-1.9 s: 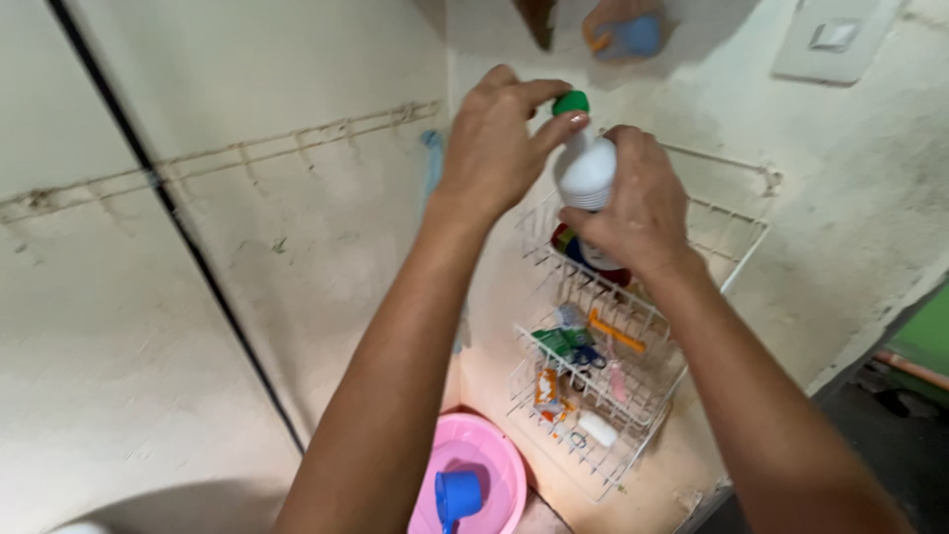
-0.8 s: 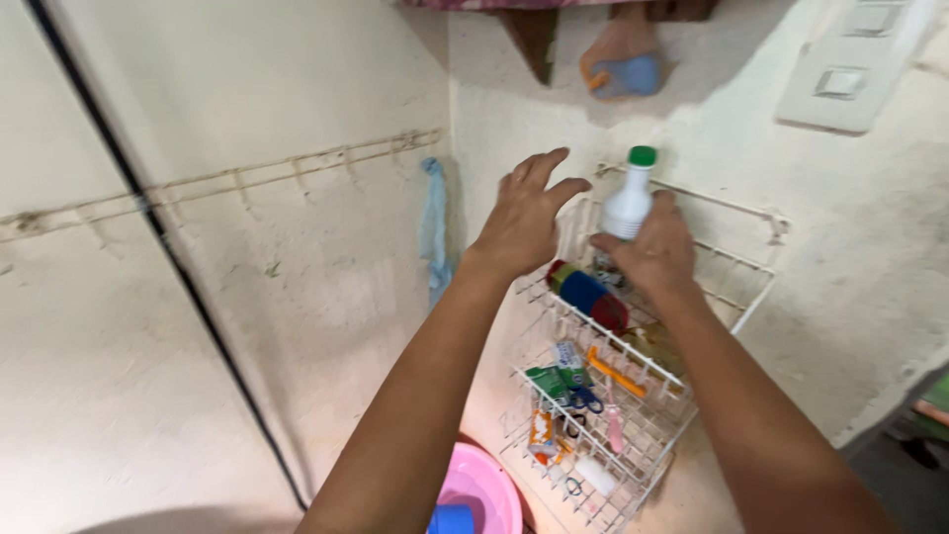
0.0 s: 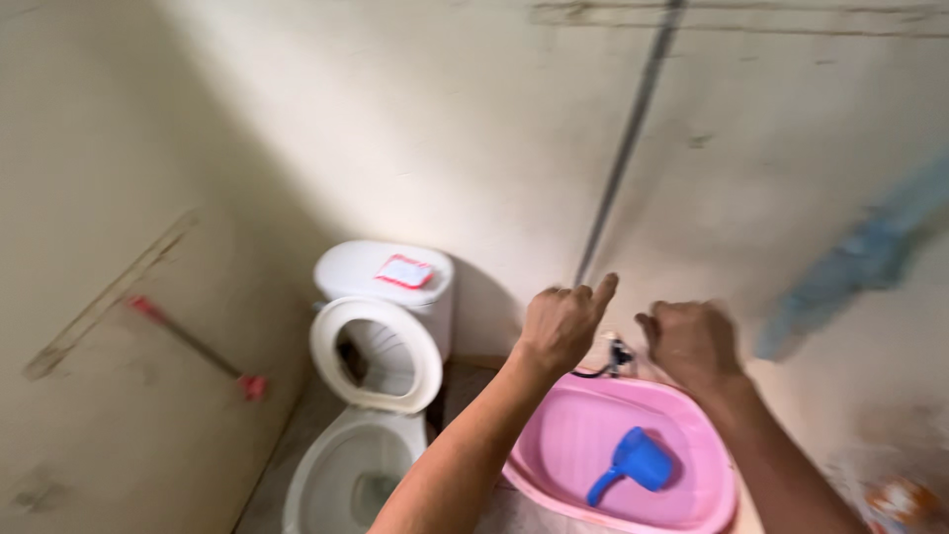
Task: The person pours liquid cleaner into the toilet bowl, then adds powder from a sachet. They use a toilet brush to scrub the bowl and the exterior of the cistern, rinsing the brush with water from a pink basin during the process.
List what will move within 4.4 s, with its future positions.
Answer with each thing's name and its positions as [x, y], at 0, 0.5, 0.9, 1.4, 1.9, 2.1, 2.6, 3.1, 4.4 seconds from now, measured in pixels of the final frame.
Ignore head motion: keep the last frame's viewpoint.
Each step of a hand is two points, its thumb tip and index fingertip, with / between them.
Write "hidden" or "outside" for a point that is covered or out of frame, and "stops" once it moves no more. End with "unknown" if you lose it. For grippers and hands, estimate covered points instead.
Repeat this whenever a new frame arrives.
red and white powder sachet: [405, 271] [405, 271] [405, 271] [405, 271] [398, 258] [367, 259] [331, 251] [345, 246] [362, 217]
left hand: [580, 315]/[609, 270] [429, 323]/[440, 285] [414, 323]/[418, 303] [412, 326]/[400, 296] [372, 280]/[340, 249] [361, 276]/[333, 227] [330, 256]/[311, 252] [336, 250]/[319, 244] [340, 316]/[321, 278]
right hand: [639, 320]/[659, 328] [483, 314]/[480, 314] [451, 296]/[447, 293] [429, 282]/[417, 277] [386, 235]/[381, 243] [364, 241]/[353, 247] [369, 296]/[338, 256] [356, 267]/[347, 249] [383, 223]/[378, 209]

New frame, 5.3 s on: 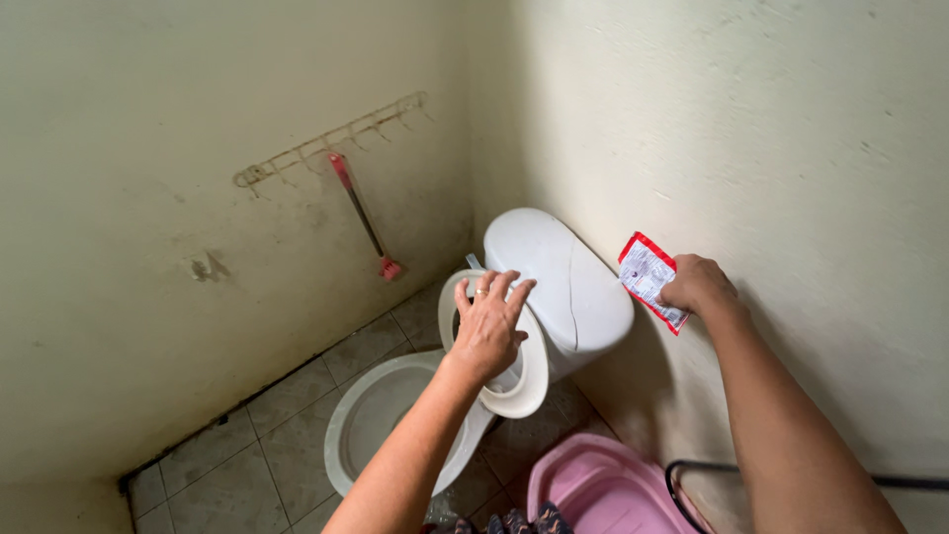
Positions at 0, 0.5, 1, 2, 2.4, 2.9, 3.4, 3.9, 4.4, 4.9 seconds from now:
red and white powder sachet: [652, 280] [593, 295] [549, 278] [510, 269] [499, 260] [547, 308] [569, 362] [561, 369] [520, 341] [516, 330]
left hand: [520, 337]/[530, 283] [482, 354]/[488, 296] [447, 364]/[445, 305] [459, 303]/[469, 264] [424, 327]/[440, 273] [430, 347]/[449, 295] [462, 398]/[483, 339] [439, 408]/[457, 346] [424, 433]/[423, 364] [399, 457]/[396, 387]
right hand: [666, 300]/[675, 278] [602, 317]/[611, 294] [559, 300]/[569, 279] [521, 283]/[531, 263] [508, 281]/[517, 263] [562, 321]/[568, 300] [582, 380]/[590, 357] [572, 383]/[580, 357] [526, 359]/[542, 332] [521, 349]/[536, 328]

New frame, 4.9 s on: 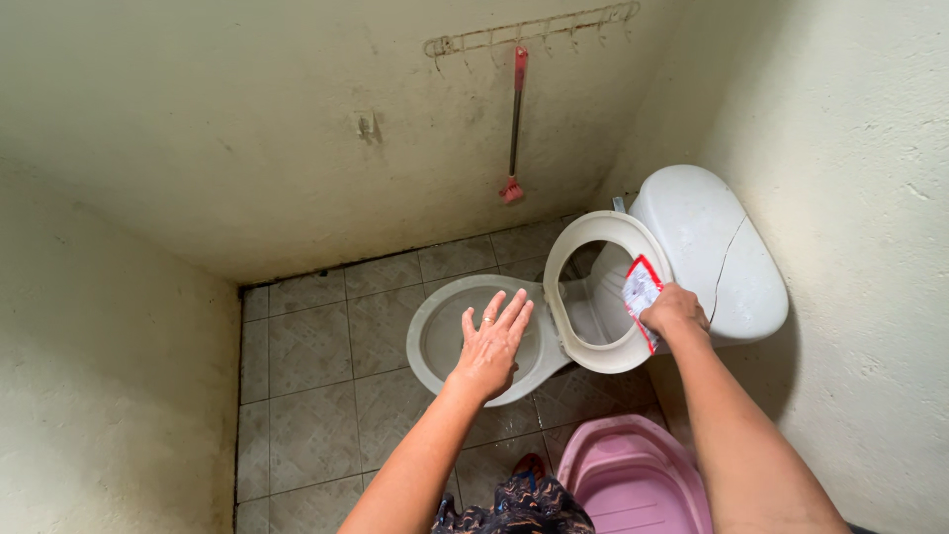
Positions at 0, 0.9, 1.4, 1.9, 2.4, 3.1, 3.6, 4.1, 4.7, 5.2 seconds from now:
red and white powder sachet: [644, 298] [620, 342] [591, 370] [597, 372] [572, 393] [476, 379] [451, 332] [469, 290] [536, 271] [584, 283]
left hand: [507, 364]/[527, 302] [494, 370]/[514, 308] [463, 394]/[491, 337] [443, 396]/[476, 344] [441, 399]/[469, 343] [390, 398]/[397, 334] [375, 395]/[373, 332] [381, 385]/[377, 323] [408, 373]/[410, 311] [430, 370]/[433, 307]
right hand: [643, 318]/[663, 304] [618, 359]/[639, 342] [593, 388]/[612, 371] [591, 386]/[614, 370] [572, 412]/[589, 395] [487, 402]/[500, 376] [458, 352]/[474, 322] [472, 305]/[491, 283] [535, 285]/[554, 272] [582, 296]/[604, 282]

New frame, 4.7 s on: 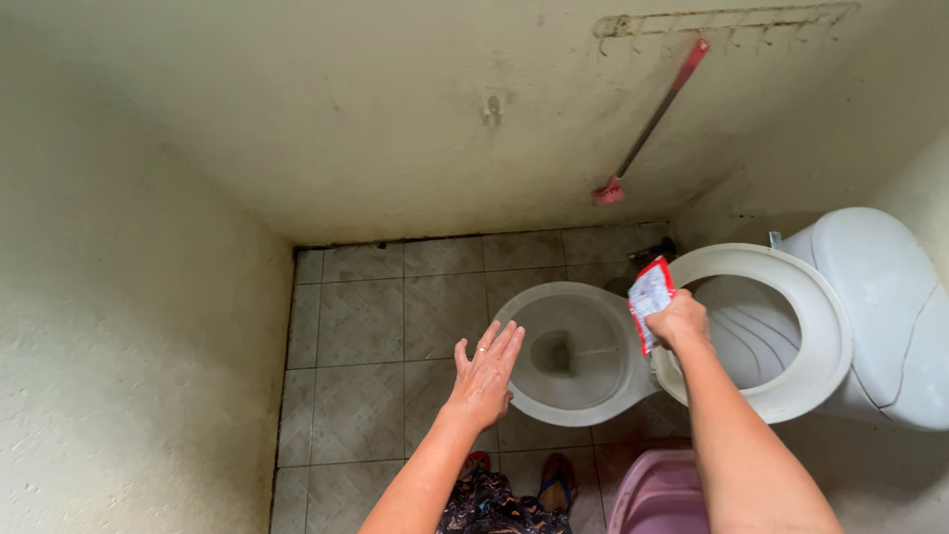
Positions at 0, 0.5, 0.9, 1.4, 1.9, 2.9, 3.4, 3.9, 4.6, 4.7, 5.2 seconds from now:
red and white powder sachet: [651, 301] [704, 324] [642, 302] [595, 295] [596, 314] [697, 413] [689, 356] [609, 301] [635, 315] [646, 331] [712, 409]
left hand: [505, 396]/[519, 330] [532, 398]/[547, 330] [529, 393]/[540, 325] [501, 392]/[508, 324] [486, 397]/[498, 329] [530, 415]/[566, 351] [549, 404]/[576, 336] [538, 344]/[567, 290] [515, 334]/[554, 282] [525, 339]/[568, 287] [707, 411]/[726, 348]
right hand: [651, 318]/[671, 306] [702, 339]/[726, 327] [643, 318]/[662, 300] [596, 317]/[617, 297] [594, 334]/[613, 318] [687, 434]/[716, 419] [687, 379]/[714, 360] [615, 324]/[634, 302] [636, 336]/[655, 320] [642, 350]/[663, 337] [685, 417]/[707, 394]

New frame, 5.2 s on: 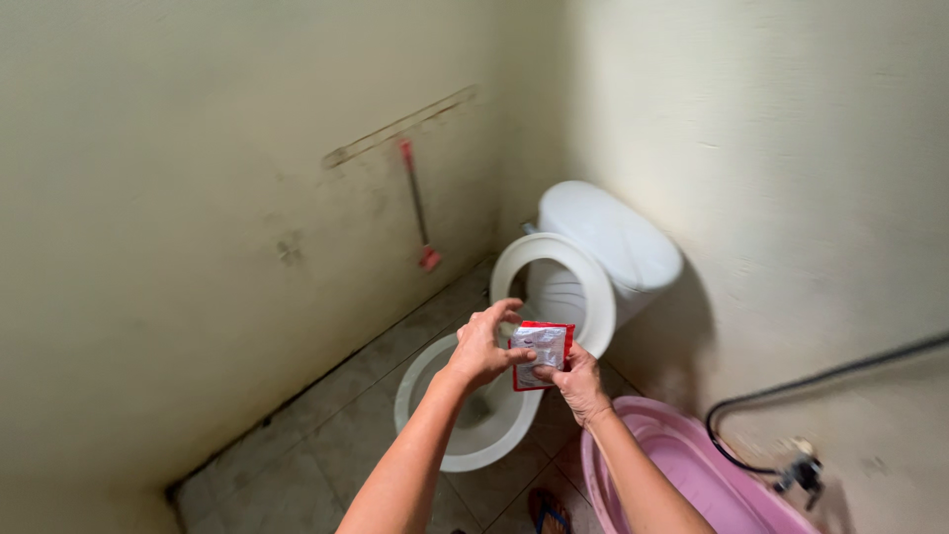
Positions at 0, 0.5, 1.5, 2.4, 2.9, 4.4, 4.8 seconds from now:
red and white powder sachet: [541, 353] [619, 351] [893, 448] hidden hidden hidden hidden
left hand: [531, 357]/[516, 307] [618, 355]/[603, 340] [892, 437]/[905, 413] unknown
right hand: [536, 371]/[539, 345] [634, 357]/[636, 353] [929, 462]/[919, 451] unknown

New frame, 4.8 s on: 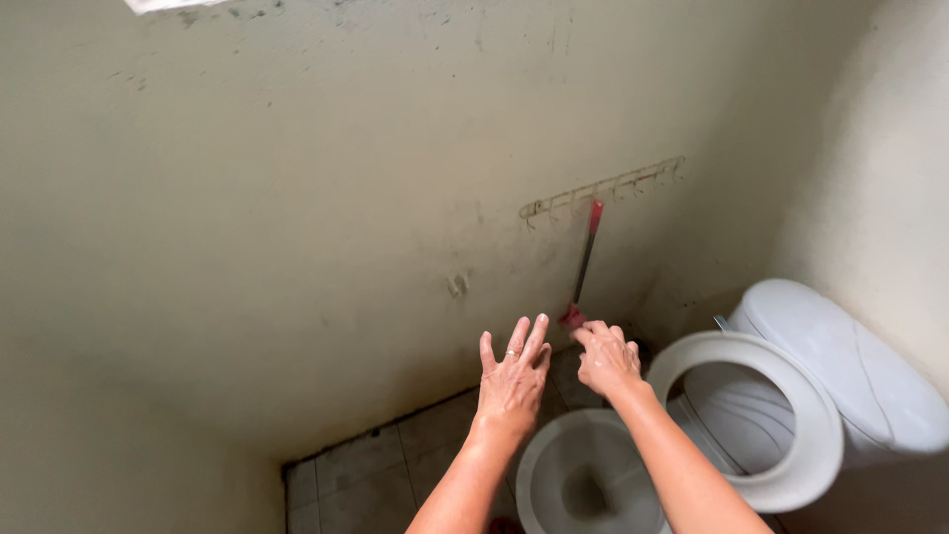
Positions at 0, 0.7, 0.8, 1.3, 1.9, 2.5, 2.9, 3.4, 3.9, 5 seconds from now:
pink toilet brush with long handle: [584, 264] [589, 266] [594, 269] [611, 278] [662, 333] [677, 532] outside outside [598, 508] outside
left hand: [525, 388]/[542, 343] [531, 319]/[553, 273] [542, 318]/[562, 272] [570, 291]/[583, 240] [654, 374]/[676, 299] outside outside outside outside/[614, 505] outside
right hand: [578, 355]/[582, 345] [597, 252]/[617, 247] [602, 251]/[625, 243] [623, 244]/[640, 238] [648, 331]/[672, 317] outside outside outside outside/[627, 533] outside

